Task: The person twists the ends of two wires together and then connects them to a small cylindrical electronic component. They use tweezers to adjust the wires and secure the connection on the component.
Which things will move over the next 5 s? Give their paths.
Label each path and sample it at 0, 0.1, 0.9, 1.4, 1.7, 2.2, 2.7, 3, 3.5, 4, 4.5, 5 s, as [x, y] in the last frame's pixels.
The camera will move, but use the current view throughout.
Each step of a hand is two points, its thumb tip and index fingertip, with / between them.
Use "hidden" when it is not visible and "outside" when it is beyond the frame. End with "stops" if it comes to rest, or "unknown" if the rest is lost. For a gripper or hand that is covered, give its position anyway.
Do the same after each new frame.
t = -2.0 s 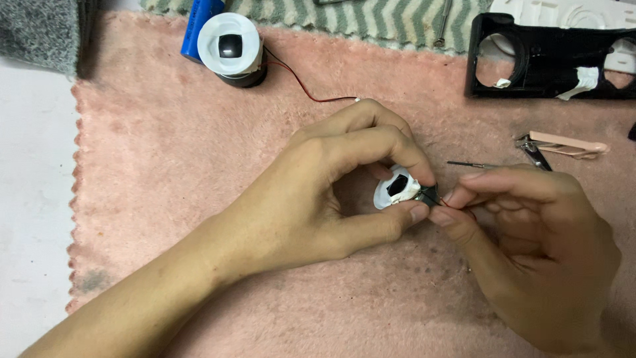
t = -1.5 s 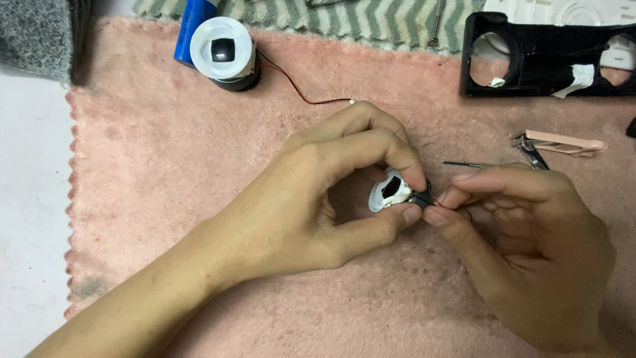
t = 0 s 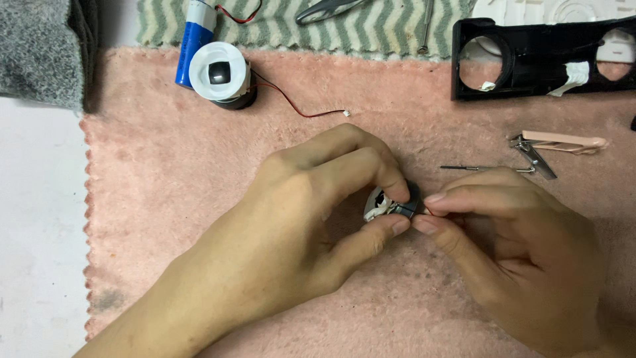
small round speaker with red and black wires: [392, 202] [392, 203] [389, 207] [381, 210] [378, 206] [413, 195] [398, 202] [399, 201] [411, 193] [417, 195] stops
left hand: [402, 225]/[403, 205] [404, 229]/[403, 204] [387, 229]/[399, 216] [382, 234]/[388, 227] [395, 223]/[397, 224] [392, 212]/[393, 212] [395, 226]/[396, 204] [410, 217]/[401, 209] [391, 211]/[397, 200] [407, 205]/[402, 191] [408, 203]/[401, 205] [409, 211]/[402, 207]
right hand: [419, 219]/[432, 201] [418, 219]/[437, 205] [411, 222]/[429, 212] [406, 226]/[424, 215] [409, 219]/[417, 217] [420, 215]/[424, 202] [419, 216]/[424, 208] [419, 218]/[424, 210] [418, 215]/[423, 205] [425, 213]/[424, 208] [432, 208]/[432, 206] [425, 198]/[428, 185]

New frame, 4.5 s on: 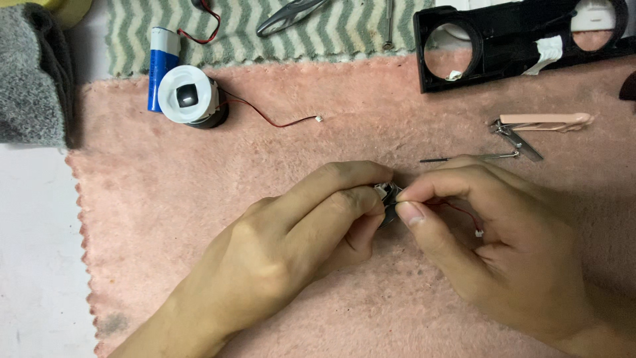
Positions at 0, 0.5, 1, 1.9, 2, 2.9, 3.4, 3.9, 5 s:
small round speaker with red and black wires: [389, 196] [389, 200] [379, 205] [361, 221] [362, 221] [379, 193] [375, 209] [375, 224] [371, 211]
left hand: [373, 207]/[366, 210] [375, 215]/[368, 212] [371, 234]/[367, 220] [359, 199]/[366, 193] [360, 200]/[364, 194] [373, 166]/[373, 163] [372, 182]/[388, 141] [375, 203]/[382, 148] [370, 182]/[373, 175]
right hand: [408, 206]/[408, 204] [397, 198]/[399, 184] [412, 189]/[424, 172] [397, 219]/[412, 190] [379, 231]/[410, 202] [495, 205]/[501, 202] [514, 83]/[507, 70] outside outside

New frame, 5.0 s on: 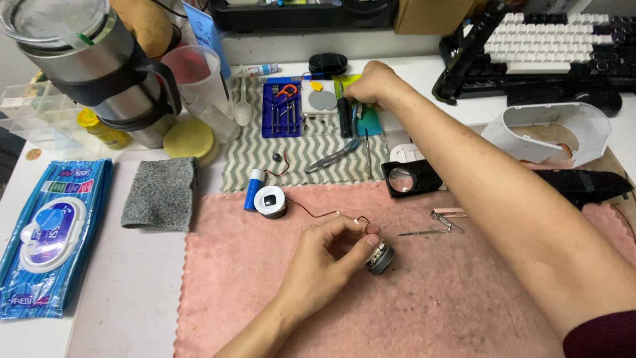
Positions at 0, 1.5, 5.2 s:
small round speaker with red and black wires: [379, 257] [371, 249] [367, 248]
left hand: [376, 239]/[377, 237] [366, 231]/[366, 240] [365, 234]/[356, 242]
right hand: [348, 97]/[359, 94] [400, 213]/[385, 203] unknown

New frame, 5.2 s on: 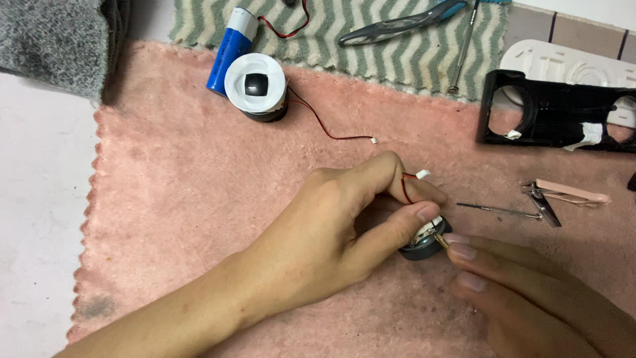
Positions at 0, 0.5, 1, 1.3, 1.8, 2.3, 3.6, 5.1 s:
gold metal tweezers: hidden hidden [456, 264] [455, 266] [450, 259] [455, 255] [466, 254] [526, 258]
left hand: [429, 212]/[405, 219] [431, 211]/[405, 218] [431, 213]/[405, 219] [431, 213]/[406, 219] [433, 213]/[408, 220] [434, 209]/[419, 217] [433, 210]/[415, 215] [438, 209]/[425, 215]

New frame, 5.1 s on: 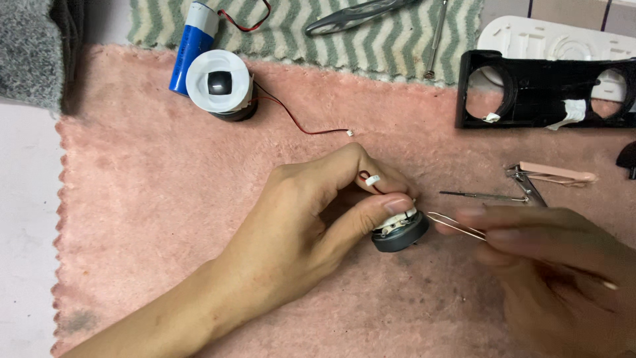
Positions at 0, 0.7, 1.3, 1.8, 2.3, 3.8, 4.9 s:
small round speaker with red and black wires: [399, 229] [394, 230] [387, 232] [385, 232] [385, 232] [399, 236] [405, 229]
gold metal tweezers: [507, 245] [491, 252] [485, 252] [486, 257] [486, 257] [476, 243] [481, 242]
left hand: [405, 203]/[395, 209] [400, 203]/[393, 201] [398, 206]/[385, 206] [396, 206]/[378, 208] [398, 206]/[379, 208] [401, 232]/[385, 225] [415, 269]/[434, 272]
right hand: [474, 236]/[489, 241] [461, 238]/[466, 247] [461, 234]/[471, 251] [451, 249]/[470, 256] [452, 238]/[471, 264] [474, 247]/[469, 238] [472, 242]/[476, 240]

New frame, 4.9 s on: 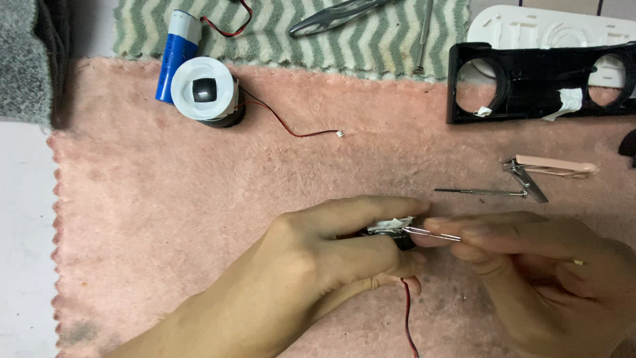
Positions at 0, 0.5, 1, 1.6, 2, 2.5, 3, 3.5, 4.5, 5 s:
gold metal tweezers: [475, 241] [502, 236] [476, 246] [474, 243] [508, 242] [499, 249] [496, 252] [488, 258] [434, 244] [435, 249]
left hand: [400, 274]/[423, 275] [401, 281]/[424, 271] [403, 283]/[426, 273] [400, 285]/[423, 272] [408, 275]/[426, 235] [400, 253]/[388, 243] [402, 260]/[394, 248] [399, 266]/[401, 249] [392, 263]/[406, 249] [391, 264]/[398, 255]
right hand: [467, 241]/[469, 239] [483, 234]/[465, 228] [465, 243]/[469, 244] [467, 246]/[472, 239] [489, 241]/[485, 228] [465, 244]/[468, 236] [463, 240]/[458, 238] [476, 260]/[452, 244] [472, 278]/[454, 261] [480, 339]/[454, 268]

